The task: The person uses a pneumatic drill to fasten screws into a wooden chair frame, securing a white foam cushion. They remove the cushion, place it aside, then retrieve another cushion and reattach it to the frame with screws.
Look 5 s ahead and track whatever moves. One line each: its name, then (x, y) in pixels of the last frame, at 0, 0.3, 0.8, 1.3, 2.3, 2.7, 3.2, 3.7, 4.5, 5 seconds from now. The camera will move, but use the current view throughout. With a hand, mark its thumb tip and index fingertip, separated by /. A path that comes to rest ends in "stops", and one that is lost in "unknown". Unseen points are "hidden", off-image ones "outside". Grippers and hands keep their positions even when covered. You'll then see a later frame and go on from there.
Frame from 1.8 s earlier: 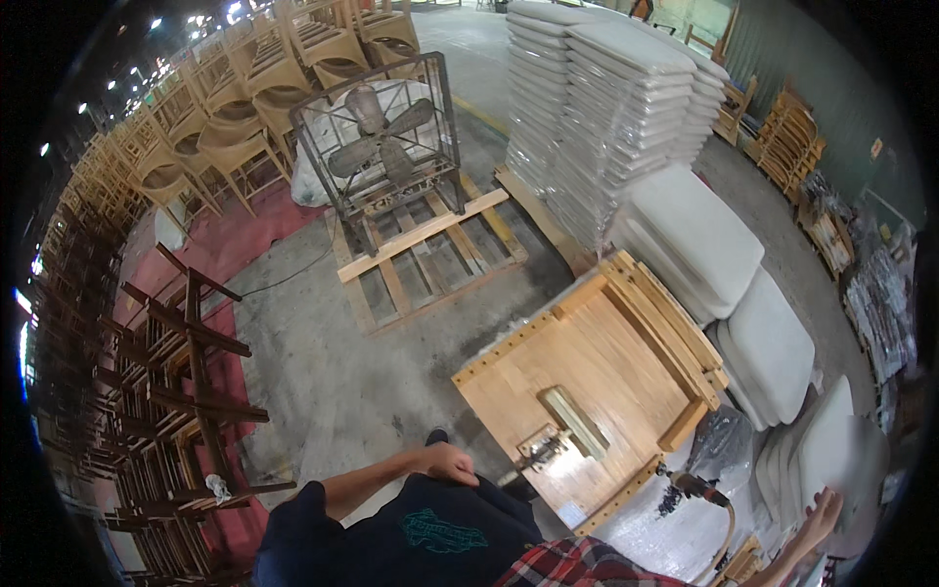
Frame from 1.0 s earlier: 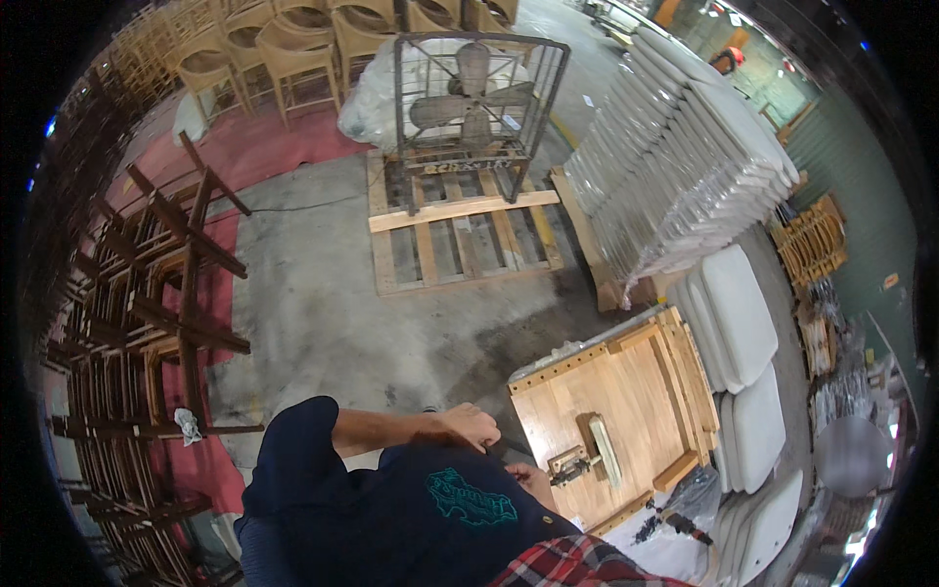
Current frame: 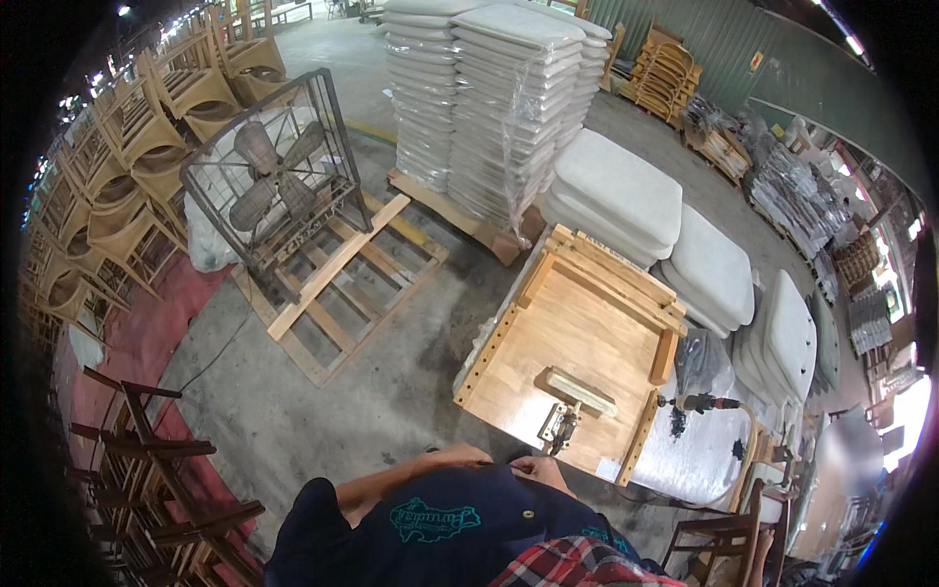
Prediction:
left hand: (484, 470)/(492, 467) (497, 462)/(506, 458) (506, 490)/(498, 481) (500, 493)/(501, 501) (497, 494)/(502, 487) (500, 493)/(503, 486) (503, 492)/(502, 488) (496, 493)/(501, 484) (440, 469)/(441, 459) (347, 525)/(343, 522)
right hand: (509, 472)/(510, 468) (517, 470)/(516, 464) (514, 487)/(511, 481) (515, 500)/(509, 491) (515, 505)/(506, 499) (509, 503)/(499, 491) (506, 502)/(501, 496) (505, 493)/(501, 481) (525, 505)/(533, 500) (505, 578)/(502, 580)

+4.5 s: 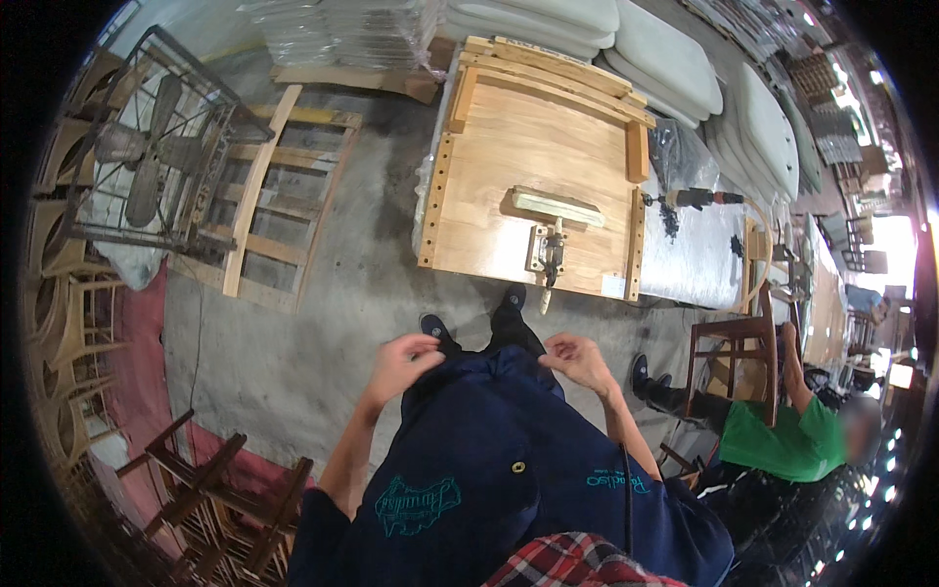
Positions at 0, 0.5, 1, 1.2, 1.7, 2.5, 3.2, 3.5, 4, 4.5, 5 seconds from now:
light grey seat cushion: (546, 12) (546, 12) (546, 12) (546, 12) (546, 12) (546, 12) (546, 19) (544, 17) (537, 14) (558, 99) (579, 69)
left hand: (437, 353)/(435, 341) (383, 447)/(379, 444) (385, 446)/(382, 444) (382, 445)/(381, 444) (380, 444)/(380, 443) (350, 310)/(352, 312) (409, 437)/(401, 437) (398, 434)/(401, 434) (390, 221)/(394, 222) (418, 122)/(436, 123) (429, 101)/(440, 107)
right hand: (542, 359)/(547, 348) (549, 434)/(548, 436) (548, 429)/(547, 429) (545, 430)/(545, 428) (542, 435)/(543, 431) (625, 213)/(613, 214) (596, 12)/(598, 19) outside (585, 28)/(590, 36) (657, 187)/(660, 186) (722, 218)/(700, 206)

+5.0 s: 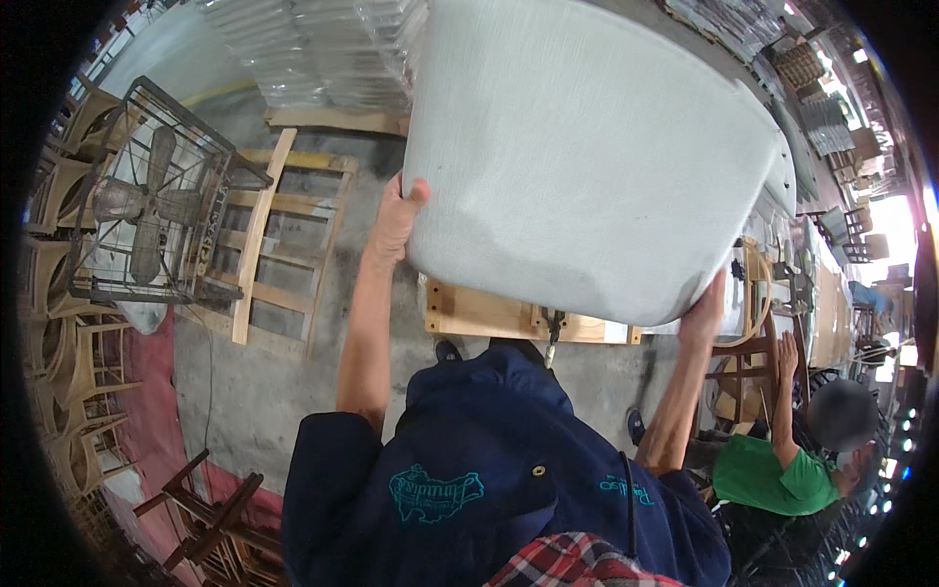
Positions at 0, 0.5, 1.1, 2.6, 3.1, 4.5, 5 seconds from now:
light grey seat cushion: (580, 161) (618, 176) (755, 259) (560, 248) (563, 218) (547, 196) (554, 190)
left hand: (424, 182)/(437, 176) (435, 167)/(439, 162) (608, 215)/(606, 223) (454, 260)/(463, 253) (457, 224)/(463, 226) (486, 268)/(472, 264) (503, 241)/(464, 217)
right hand: (723, 271)/(701, 252) (721, 282)/(726, 265) (717, 349)/(758, 334) (564, 310)/(593, 260) (656, 270)/(639, 260) (565, 161)/(564, 159) (628, 338)/(628, 334)

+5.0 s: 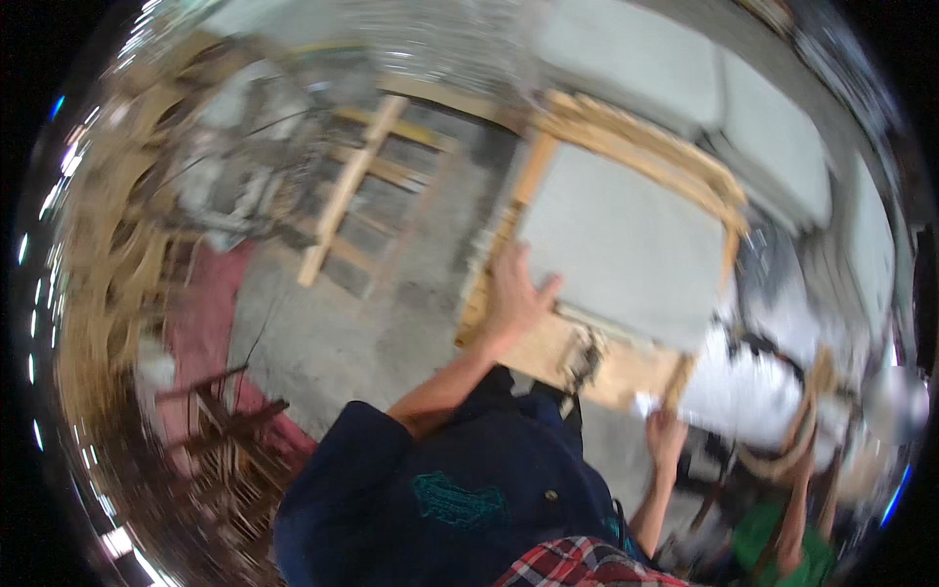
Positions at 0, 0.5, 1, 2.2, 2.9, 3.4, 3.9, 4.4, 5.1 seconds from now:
left hand: (557, 279)/(523, 244) (567, 272)/(553, 236) (582, 250)/(580, 215) (620, 273)/(619, 242) (609, 263)/(608, 232) (598, 243)/(598, 215) (592, 213)/(592, 186) (582, 224)/(586, 197) (619, 267)/(619, 235)
right hand: (655, 415)/(657, 411) (663, 316)/(683, 304) (672, 319)/(683, 314) (548, 409)/(571, 401) (550, 383)/(557, 411) (524, 402)/(537, 409) (539, 375)/(530, 379) (550, 387)/(541, 394) (590, 315)/(628, 301)

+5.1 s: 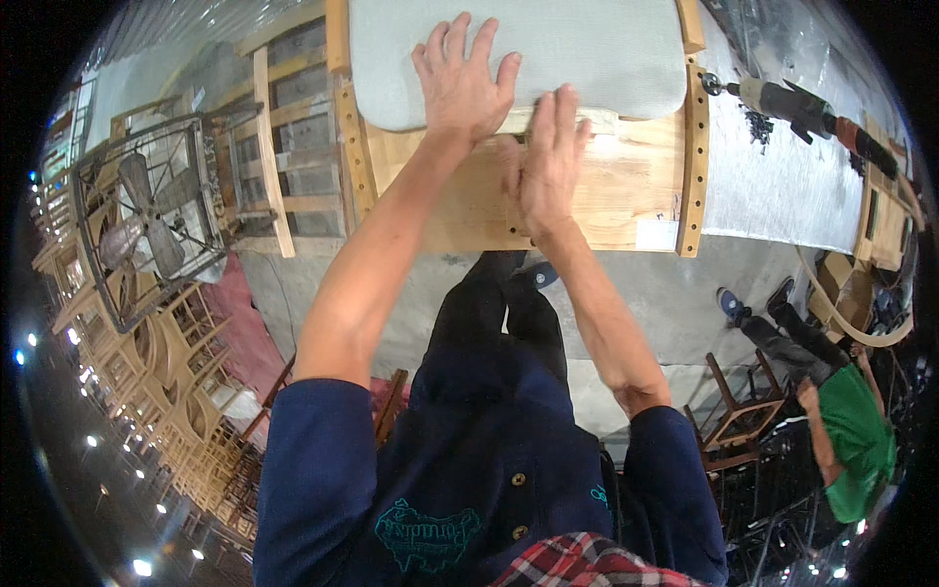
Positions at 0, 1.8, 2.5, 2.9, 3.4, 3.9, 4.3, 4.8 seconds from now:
left hand: (515, 59)/(491, 22) (460, 39)/outside (464, 30)/outside (471, 31)/outside (477, 26)/outside stops
right hand: (498, 140)/(542, 94) (728, 47)/(734, 48) (774, 73)/(775, 78) (714, 164)/(714, 156) (539, 8)/outside (557, 10)/outside (548, 13)/outside (545, 3)/outside

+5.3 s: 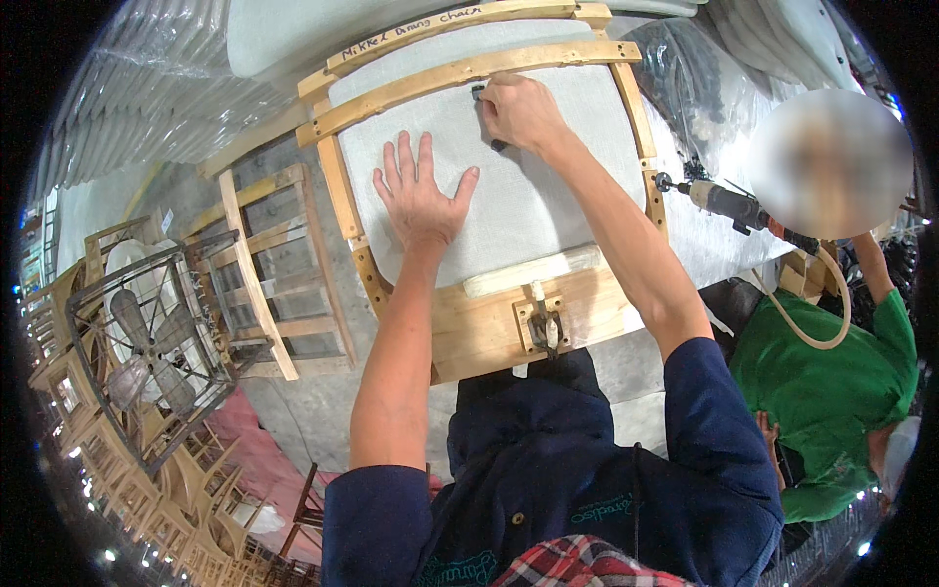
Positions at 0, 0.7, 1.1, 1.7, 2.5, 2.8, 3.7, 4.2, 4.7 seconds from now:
small black metal bracket: (497, 144) (497, 144) (497, 144) (497, 144) (575, 72) (570, 69) hidden hidden (591, 68)
small black metal bracket: (478, 91) hidden hidden (494, 79) stops
left hand: (475, 172)/(429, 134) (457, 167)/(416, 131) (456, 167)/(416, 131) (467, 171)/(423, 133) (465, 174)/(421, 135) (461, 176)/(417, 135) (453, 169)/(410, 133) (454, 170)/(414, 134) (471, 170)/(429, 130)
right hand: (487, 103)/(491, 100) (460, 91)/(467, 84) (461, 87)/(466, 81) (591, 127)/(587, 113) (574, 72)/(579, 65) (573, 68)/(585, 68) (565, 68)/(572, 64) (566, 70)/(573, 66) (594, 107)/(592, 104)

